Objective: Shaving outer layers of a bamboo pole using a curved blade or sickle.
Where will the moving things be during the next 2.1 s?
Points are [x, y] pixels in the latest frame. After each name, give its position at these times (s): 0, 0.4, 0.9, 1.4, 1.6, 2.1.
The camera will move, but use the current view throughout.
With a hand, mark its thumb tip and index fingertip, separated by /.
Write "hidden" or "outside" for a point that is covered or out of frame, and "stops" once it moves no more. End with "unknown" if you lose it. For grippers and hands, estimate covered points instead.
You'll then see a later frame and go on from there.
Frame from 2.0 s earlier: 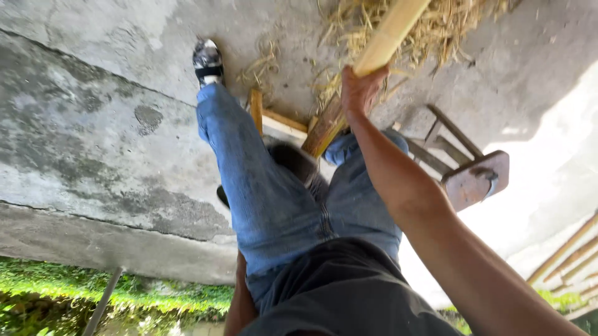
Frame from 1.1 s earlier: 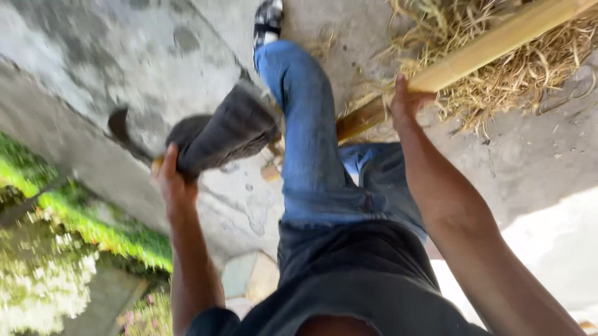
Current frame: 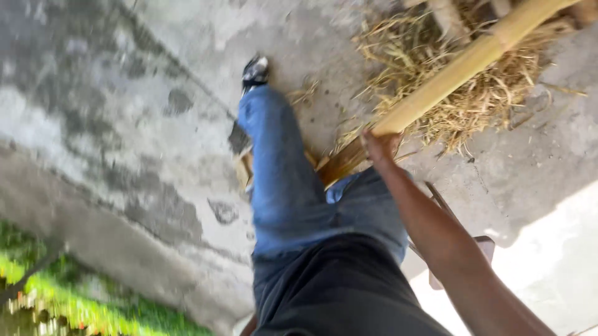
bamboo pole: [439, 86] [410, 116] [420, 118] [408, 126] stops
sickle with yellowish wooden handle: hidden hidden [282, 62] [414, 104] [393, 137] [386, 145]
left hand: [272, 269]/[269, 272] [224, 245]/[214, 253] [298, 67]/[285, 58] [394, 112]/[373, 117] [382, 135]/[361, 129] [380, 149]/[360, 143]
right hand: [364, 127]/[386, 126] [378, 125]/[410, 127] [394, 136]/[410, 139] [401, 156]/[395, 154] [425, 169]/[437, 175] [398, 157]/[394, 163]

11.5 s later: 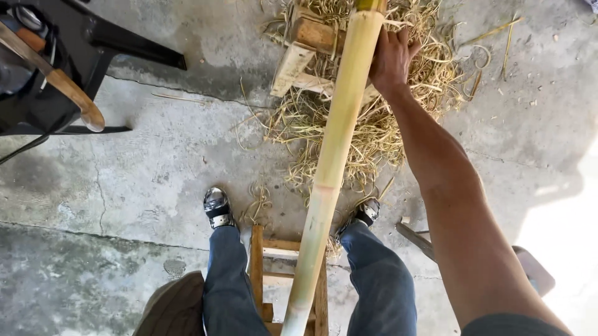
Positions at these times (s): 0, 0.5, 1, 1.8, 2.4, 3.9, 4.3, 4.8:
bamboo pole: [332, 163] [332, 163] [340, 166] [340, 95] [340, 95] outside outside outside
dark folded quilted pad: hidden hidden hidden [405, 227] [356, 106] [339, 72] stops
sickle with yellowish wooden handle: hidden hidden hidden [347, 169] outside outside outside outside
right hand: [370, 63]/[375, 41] [363, 108]/[388, 82] [325, 157]/[354, 153] [553, 238]/[502, 201] [387, 88]/[413, 67] outside outside outside

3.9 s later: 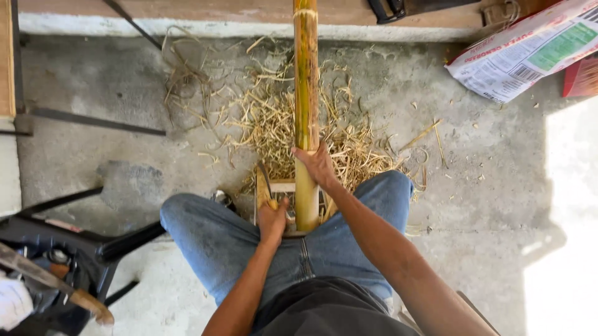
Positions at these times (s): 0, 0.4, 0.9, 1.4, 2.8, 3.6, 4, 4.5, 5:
sickle with yellowish wooden handle: [266, 185] [299, 135] [293, 178] [294, 157] [349, 123] outside outside outside outside
sickle with dark handle: outside outside outside outside outside outside outside outside [364, 155]
left hand: [287, 196]/[277, 204] [267, 152]/[266, 145] [281, 162]/[273, 163] [278, 152]/[277, 146] [348, 161]/[344, 147] [365, 180]/[358, 173] [363, 176]/[356, 170] [359, 169]/[355, 166] [385, 175]/[374, 165]
right hand: [293, 148]/[325, 139] [380, 135]/[374, 151] [336, 162]/[333, 174] [338, 138]/[335, 151] [328, 172]/[333, 157] outside outside outside [366, 187]/[370, 173]

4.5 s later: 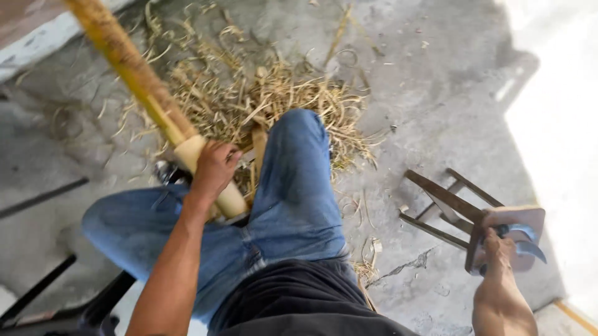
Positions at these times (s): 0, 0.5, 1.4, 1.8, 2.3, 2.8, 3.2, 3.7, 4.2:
sickle with dark handle: [509, 230] [254, 127] [189, 115] [219, 165] [214, 165] [204, 154] [186, 119] [161, 85] [150, 58]
left hand: [243, 153]/[237, 150] [244, 161]/[242, 147] [144, 132]/[132, 129] [158, 152]/[153, 157] [152, 155]/[150, 153] [145, 138]/[141, 142] [130, 115]/[127, 118] [103, 85]/[100, 90] [94, 65]/[94, 71]
right hand: [489, 226]/[494, 239] [249, 173]/[246, 157] [200, 95]/[187, 82] [227, 137]/[221, 125] [212, 125]/[217, 144] [200, 113]/[206, 132] [187, 89]/[182, 84] [156, 44]/[160, 54] [145, 15]/[154, 30]

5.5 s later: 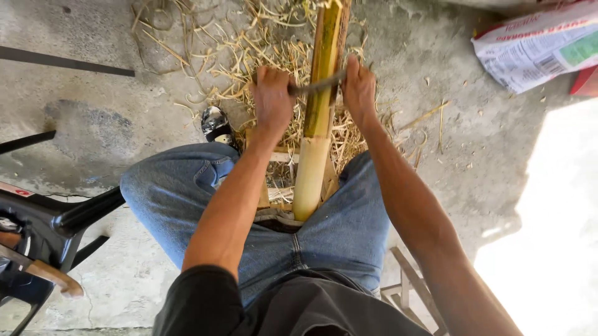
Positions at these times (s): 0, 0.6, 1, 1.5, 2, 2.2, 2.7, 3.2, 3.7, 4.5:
sickle with dark handle: [308, 89] [303, 158] [310, 75] [314, 42] [310, 64] [319, 16] [312, 46] [299, 108] [306, 90] [302, 114]
left hand: [297, 88]/[292, 92] [286, 146]/[282, 147] [291, 76]/[291, 79] [293, 44]/[294, 50] [294, 57]/[291, 62] [293, 13]/[296, 24] [297, 36]/[293, 38] [289, 96]/[282, 99] [291, 77]/[287, 84] [288, 96]/[284, 105]
right hand: [354, 62]/[342, 86] [338, 140]/[340, 142] [356, 48]/[347, 67] [362, 16]/[351, 39] [361, 40]/[346, 65] outside/[359, 10] [362, 30]/[352, 42] [344, 85]/[338, 110] [350, 62]/[345, 78] [339, 81]/[339, 93]

